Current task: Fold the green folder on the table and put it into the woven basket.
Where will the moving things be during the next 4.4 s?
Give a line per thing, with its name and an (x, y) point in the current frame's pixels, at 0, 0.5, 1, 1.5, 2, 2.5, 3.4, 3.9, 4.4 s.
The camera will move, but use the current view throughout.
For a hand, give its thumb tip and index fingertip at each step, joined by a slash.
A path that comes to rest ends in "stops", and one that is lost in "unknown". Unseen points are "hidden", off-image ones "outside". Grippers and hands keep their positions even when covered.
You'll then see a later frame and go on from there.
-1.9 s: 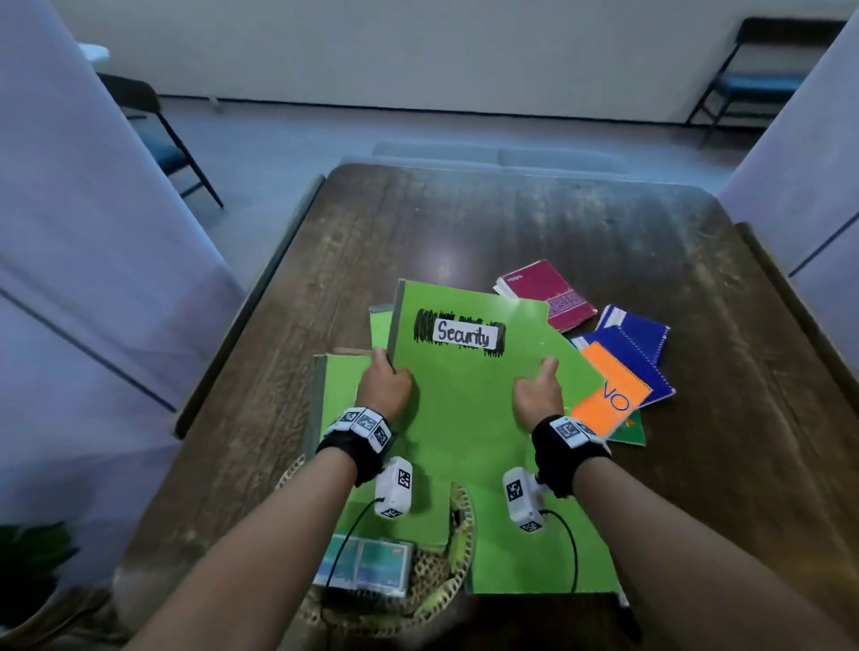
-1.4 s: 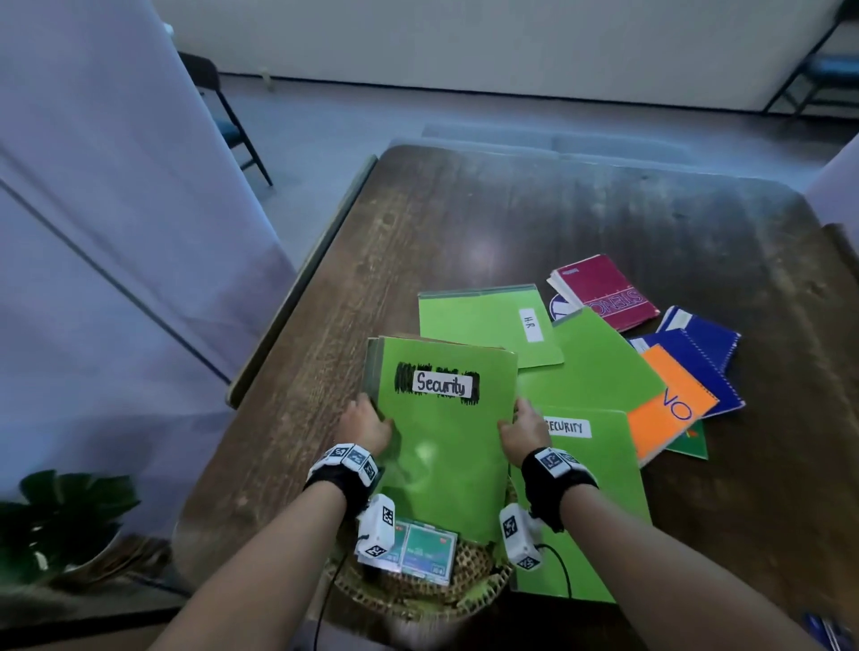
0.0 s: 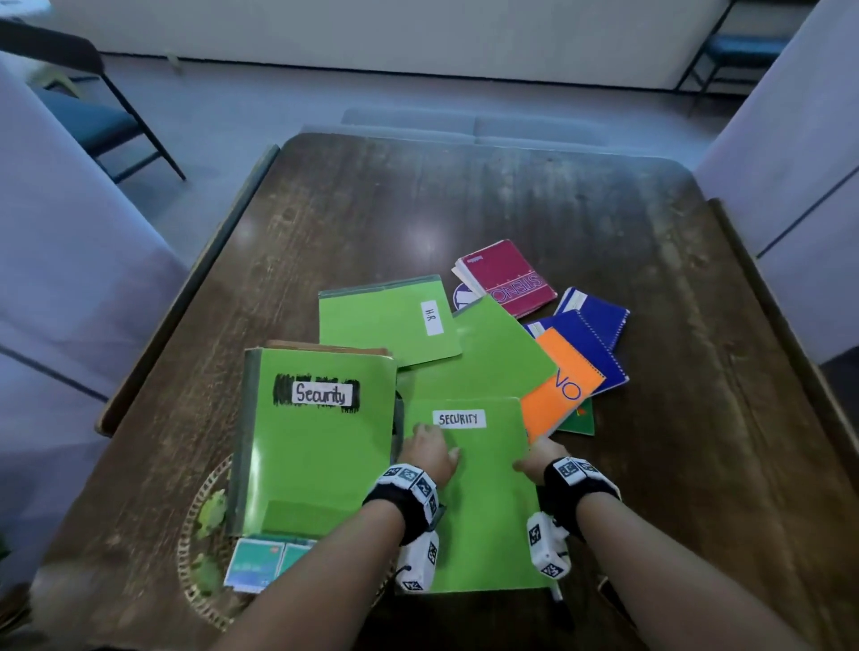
green folder labeled SECURITY: (472, 491) (502, 483) (532, 443) (423, 389) (321, 437) (323, 448) stops
left hand: (456, 450)/(437, 431) (440, 451)/(419, 417) (461, 414)/(453, 360) (355, 357)/(354, 341) (261, 415)/(244, 397) (259, 443)/(241, 411) (307, 388)/(300, 360) (465, 368)/(459, 358) (481, 386)/(468, 365)
right hand: (511, 464)/(529, 456) (560, 473)/(567, 462) (576, 417)/(587, 428) (485, 377)/(501, 367) (381, 419)/(397, 400) (381, 438)/(397, 429) (387, 387)/(411, 406) (507, 388)/(520, 392) (518, 380)/(550, 366)

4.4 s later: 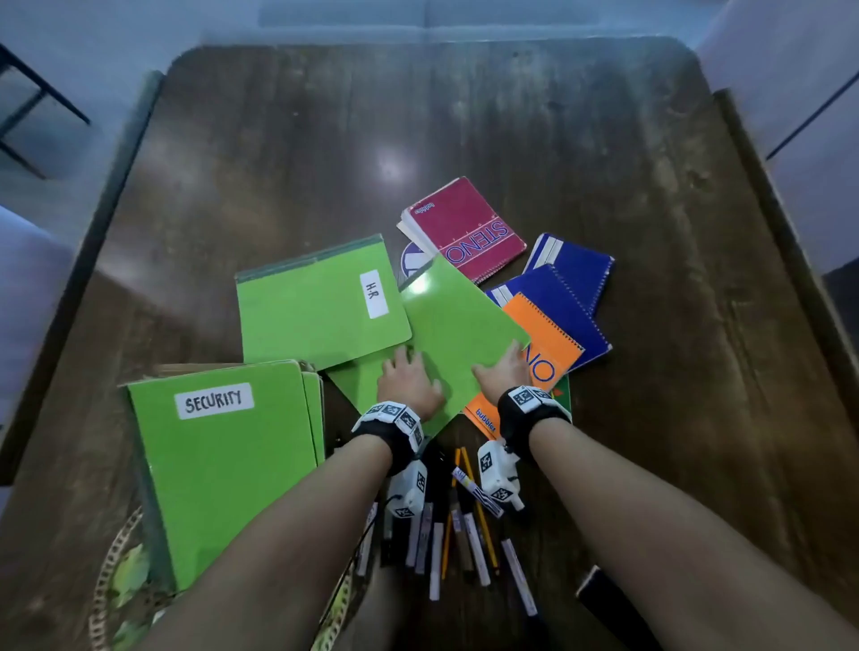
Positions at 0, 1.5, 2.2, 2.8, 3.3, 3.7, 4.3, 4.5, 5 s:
plain green folder: (436, 342) (332, 387) (280, 453) (295, 447) (284, 462) stops
green folder labeled H.R: (322, 306) (322, 306) (322, 306) (322, 306) (322, 306) (322, 306) (332, 321) (336, 328) (380, 286)
left hand: (436, 380)/(420, 353) (229, 404)/(216, 393) (181, 506)/(133, 464) (172, 503)/(141, 474) (198, 383)/(188, 352) (313, 273)/(311, 273) (354, 296)/(335, 250) (353, 293)/(323, 259) (336, 219)/(323, 218)
right hand: (479, 369)/(517, 344) (386, 404)/(394, 381) (302, 483)/(324, 447) (306, 486)/(330, 454) (354, 403)/(364, 403) (392, 336)/(406, 339) (407, 329)/(416, 311) (417, 323)/(420, 310) (451, 274)/(491, 251)

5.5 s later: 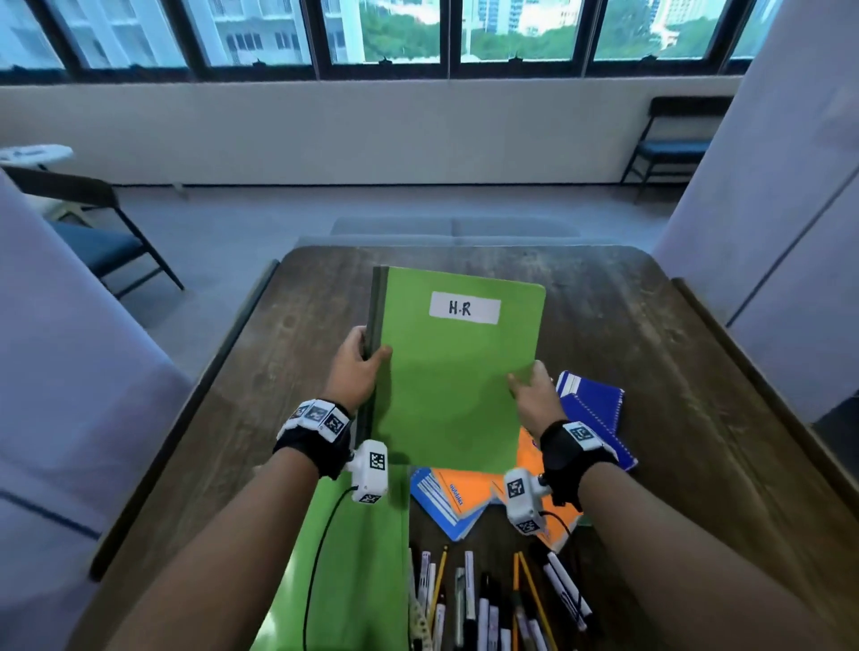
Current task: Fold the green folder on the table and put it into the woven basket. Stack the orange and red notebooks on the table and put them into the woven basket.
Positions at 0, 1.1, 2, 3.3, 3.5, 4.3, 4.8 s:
green folder labeled H.R: (454, 370) (338, 567) (336, 567) (341, 532) stops
orange STENO notebook: (548, 490) (548, 490) (548, 490) (552, 484) (555, 482) (420, 470) (318, 573)
left hand: (386, 350)/(383, 341) (272, 564)/(248, 542) (363, 489)/(349, 454) (535, 462)/(524, 454) (538, 463)/(532, 461) (388, 480)/(390, 464) (281, 590)/(274, 584)
right hand: (504, 376)/(520, 363) (389, 560)/(416, 514) (440, 525)/(443, 514) (580, 486)/(606, 471) (592, 486)/(598, 479) (461, 478)/(456, 458) (353, 563)/(346, 544)

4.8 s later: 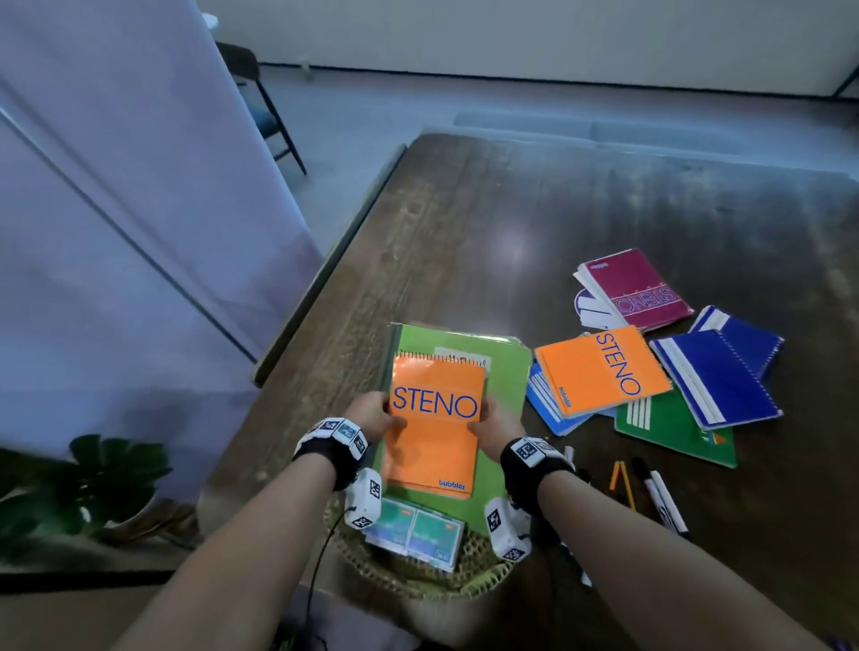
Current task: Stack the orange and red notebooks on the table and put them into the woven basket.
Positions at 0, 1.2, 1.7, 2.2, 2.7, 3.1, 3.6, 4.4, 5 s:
orange STENO notebook: (434, 424) (415, 423) stops
orange STENO notebook: (601, 369) (601, 369) (601, 369) (605, 370) (595, 374) (602, 368) (596, 338) (425, 415) (415, 419)
left hand: (406, 426)/(400, 421) (523, 394)/(504, 404) (613, 362)/(598, 360) (604, 360)/(586, 330) (574, 354)/(564, 342) (583, 351)/(580, 346) (569, 327)/(561, 313) (400, 402)/(389, 371) (389, 400)/(379, 366)
right hand: (470, 422)/(464, 406) (539, 409)/(542, 413) (622, 398)/(629, 402) (643, 373)/(649, 373) (647, 375)/(654, 373) (642, 376)/(643, 370) (629, 342)/(637, 330) (450, 404)/(443, 380) (451, 403)/(439, 396)

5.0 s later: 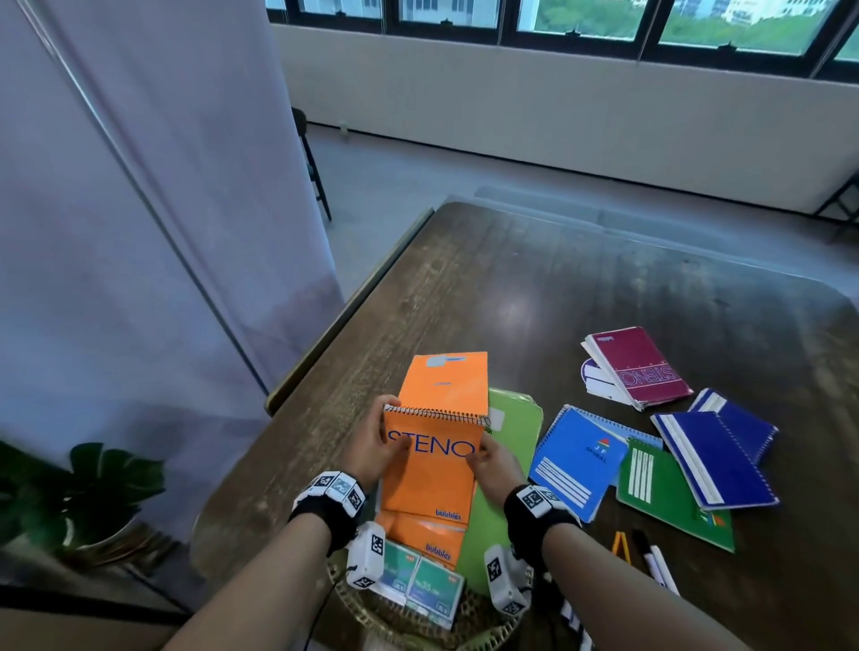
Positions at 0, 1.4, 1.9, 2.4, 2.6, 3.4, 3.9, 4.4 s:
orange STENO notebook: (431, 462) (454, 448) (438, 485) (444, 484) (468, 493) stops
red STENO notebook: (638, 365) (638, 365) (638, 365) (638, 365) (638, 365) (638, 365) (639, 362) (602, 382)
left hand: (408, 439)/(403, 405) (429, 409)/(422, 411) (399, 457)/(402, 440) (419, 445)/(413, 449) (476, 426)/(466, 436) (655, 405)/(642, 409) (647, 407)/(656, 384) (647, 399)/(639, 396)
right hand: (467, 450)/(456, 441) (487, 442)/(483, 419) (473, 484)/(486, 466) (483, 475)/(484, 485) (508, 466)/(505, 472) (703, 423)/(693, 427) (673, 427)/(664, 429) (651, 415)/(643, 408)

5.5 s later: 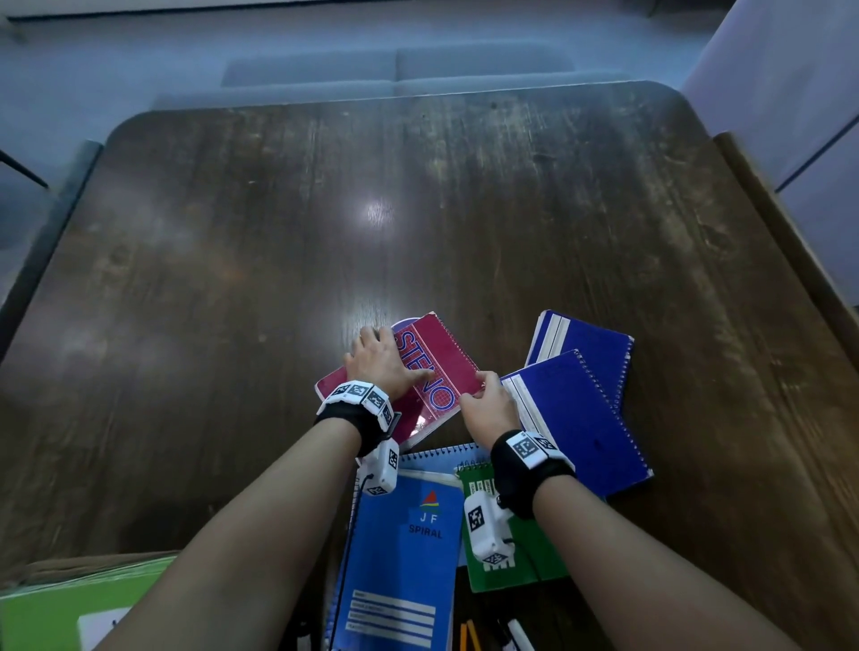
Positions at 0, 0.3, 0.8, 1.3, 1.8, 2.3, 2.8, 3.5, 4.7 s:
green folder labeled H.R: (74, 613) (74, 613) (74, 613) (74, 613) (74, 613) (74, 613) (74, 613) outside outside
red STENO notebook: (400, 380) (402, 384) (394, 346) (271, 477) outside outside outside outside outside
left hand: (436, 372)/(387, 335) (426, 371)/(389, 345) (360, 338)/(352, 315) (166, 533)/(145, 451) outside outside outside outside outside
right hand: (465, 394)/(473, 377) (464, 392)/(474, 372) (428, 382)/(424, 366) (322, 510)/(301, 471) outside outside outside outside outside

